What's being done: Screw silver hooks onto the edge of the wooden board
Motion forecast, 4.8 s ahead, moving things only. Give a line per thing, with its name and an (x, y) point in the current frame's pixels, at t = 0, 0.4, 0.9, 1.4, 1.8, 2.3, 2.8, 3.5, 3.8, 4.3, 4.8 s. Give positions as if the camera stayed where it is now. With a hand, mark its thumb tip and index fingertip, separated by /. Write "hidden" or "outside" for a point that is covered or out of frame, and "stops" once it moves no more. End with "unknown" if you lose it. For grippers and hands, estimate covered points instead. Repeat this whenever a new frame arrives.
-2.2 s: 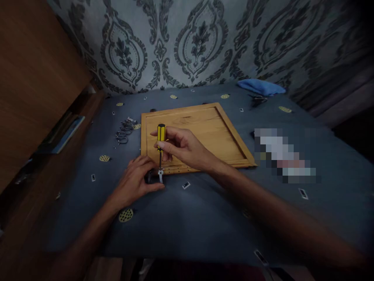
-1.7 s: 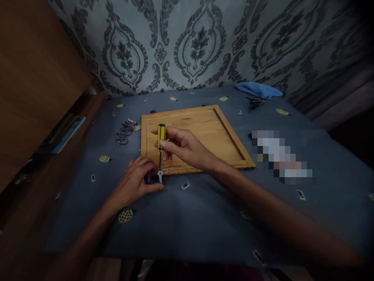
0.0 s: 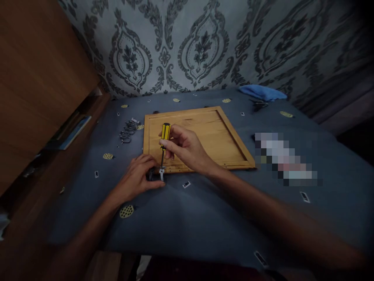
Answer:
yellow and black screwdriver: (164, 140) (168, 139) (167, 142) (163, 137) (163, 137) (163, 138) (169, 132) (151, 145) stops
left hand: (166, 182)/(161, 171) (166, 182)/(160, 170) (166, 183)/(161, 171) (167, 182)/(160, 171) (166, 183)/(159, 172) (165, 182)/(160, 171) (166, 181)/(164, 168) (165, 182)/(162, 170) (166, 182)/(162, 170) (165, 182)/(163, 169) (158, 162)/(158, 157)
right hand: (157, 141)/(165, 141) (160, 137)/(169, 140) (156, 142)/(169, 141) (155, 138)/(164, 139) (154, 141)/(161, 138) (154, 139)/(164, 137) (159, 134)/(165, 133) (150, 147)/(149, 142) (163, 163)/(160, 164) (173, 181)/(162, 177) (177, 180)/(161, 177)

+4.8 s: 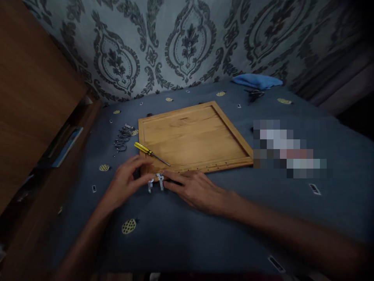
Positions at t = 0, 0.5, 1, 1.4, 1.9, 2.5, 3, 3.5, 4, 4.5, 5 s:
yellow and black screwdriver: (148, 151) (148, 151) (148, 151) (148, 151) (148, 151) (146, 151) (139, 144) (141, 154) (144, 155) stops
left hand: (154, 171)/(154, 164) (165, 180)/(164, 165) (160, 189)/(159, 161) (160, 188)/(159, 162) (150, 160)/(153, 155) (143, 152)/(146, 151) (145, 138)/(128, 125) (144, 150)/(136, 133) (147, 154)/(140, 137) (155, 157)/(145, 138) (155, 156)/(146, 137)
right hand: (177, 185)/(160, 184) (177, 187)/(160, 184) (177, 187)/(161, 185) (175, 185)/(158, 178) stops

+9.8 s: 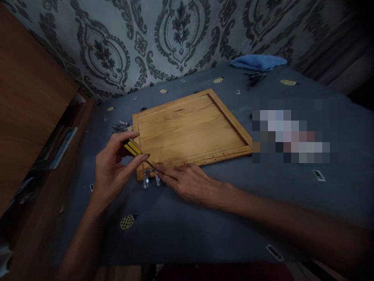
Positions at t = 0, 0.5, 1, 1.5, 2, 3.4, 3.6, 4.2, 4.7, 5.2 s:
left hand: (149, 154)/(139, 135) (148, 155)/(140, 135) (149, 154)/(141, 135) (149, 155)/(141, 135) (149, 154)/(140, 134) (148, 155)/(141, 133) (147, 154)/(142, 132) (148, 155)/(144, 132) (150, 154)/(144, 131) (153, 154)/(147, 130)

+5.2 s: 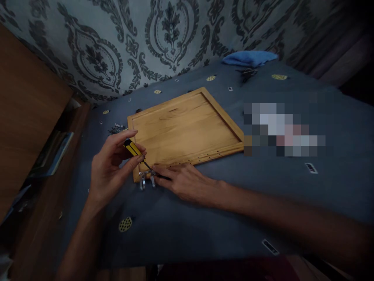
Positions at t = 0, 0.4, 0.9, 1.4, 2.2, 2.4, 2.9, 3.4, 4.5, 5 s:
yellow and black screwdriver: (137, 152) (138, 151) (138, 150) (138, 151) (139, 151) (139, 150) (139, 150) (138, 148) (136, 152) (101, 143)
left hand: (145, 156)/(137, 133) (147, 152)/(142, 134) (145, 153)/(141, 133) (145, 153)/(140, 133) (147, 154)/(142, 131) (147, 154)/(142, 132) (148, 152)/(144, 131) (145, 151)/(143, 129) (144, 152)/(140, 134) (107, 137)/(90, 127)

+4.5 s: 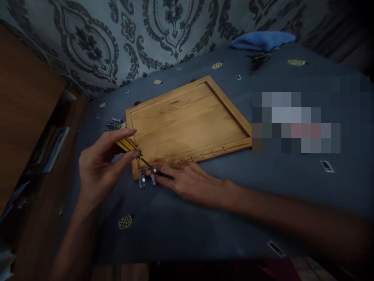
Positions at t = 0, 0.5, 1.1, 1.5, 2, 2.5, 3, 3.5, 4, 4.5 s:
yellow and black screwdriver: (133, 150) (92, 141) (138, 151) (117, 156) (122, 162) (124, 162) (124, 162) (123, 161) (132, 161) (134, 158)
left hand: (141, 150)/(136, 130) (99, 133)/(78, 123) (134, 147)/(128, 149) (116, 152)/(106, 145) (120, 158)/(119, 145) (122, 158)/(124, 145) (124, 158)/(123, 143) (122, 158)/(119, 141) (127, 165)/(140, 149) (132, 158)/(137, 148)

